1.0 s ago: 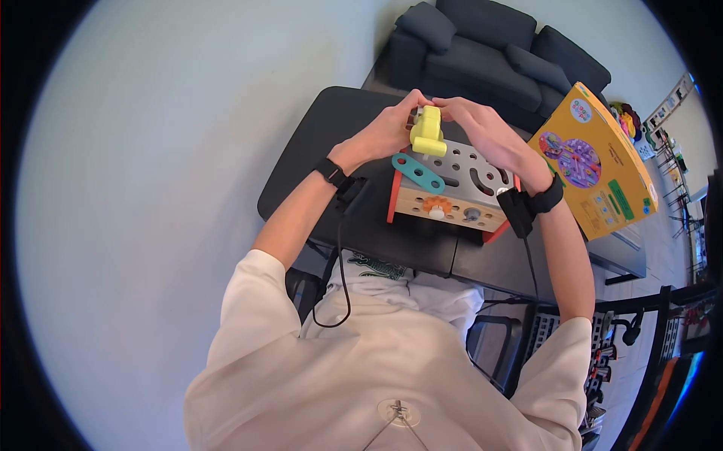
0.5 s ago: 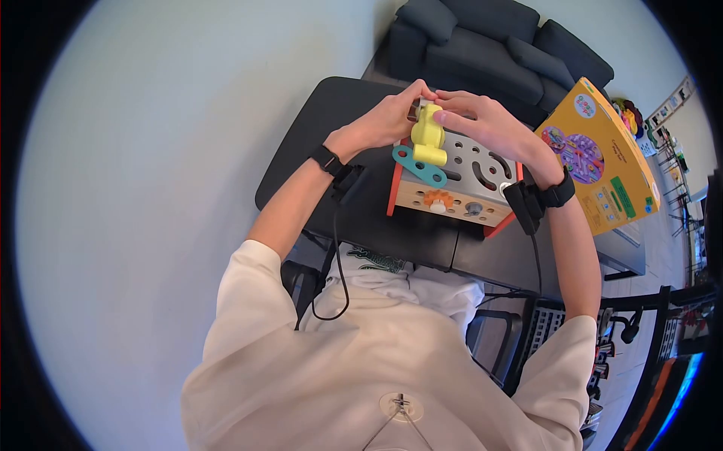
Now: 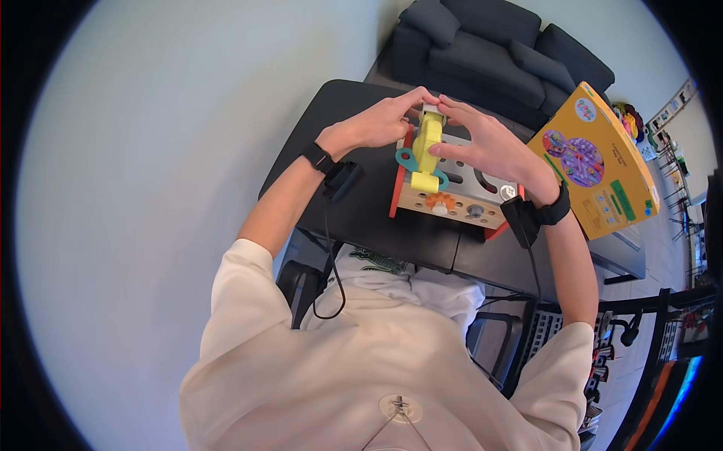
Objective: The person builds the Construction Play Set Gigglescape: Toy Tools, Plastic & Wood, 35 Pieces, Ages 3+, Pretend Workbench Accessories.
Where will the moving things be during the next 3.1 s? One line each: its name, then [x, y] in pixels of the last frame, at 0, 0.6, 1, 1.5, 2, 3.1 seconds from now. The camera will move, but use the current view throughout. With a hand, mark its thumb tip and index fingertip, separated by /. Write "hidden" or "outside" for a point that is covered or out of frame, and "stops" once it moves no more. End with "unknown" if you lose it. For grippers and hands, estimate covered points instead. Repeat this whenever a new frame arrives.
yellow toy circular saw: [427, 147] [428, 132] [424, 146] [421, 148] [419, 145] [419, 126]
left hand: [407, 120]/[437, 103] [413, 122]/[435, 104] [405, 125]/[436, 106] [412, 124]/[435, 102] [411, 123]/[435, 102] [414, 118]/[434, 87]
right hand: [431, 147]/[443, 103] [442, 121]/[446, 99] [434, 157]/[445, 107] [433, 160]/[447, 115] [439, 155]/[444, 111] [562, 210]/[572, 220]

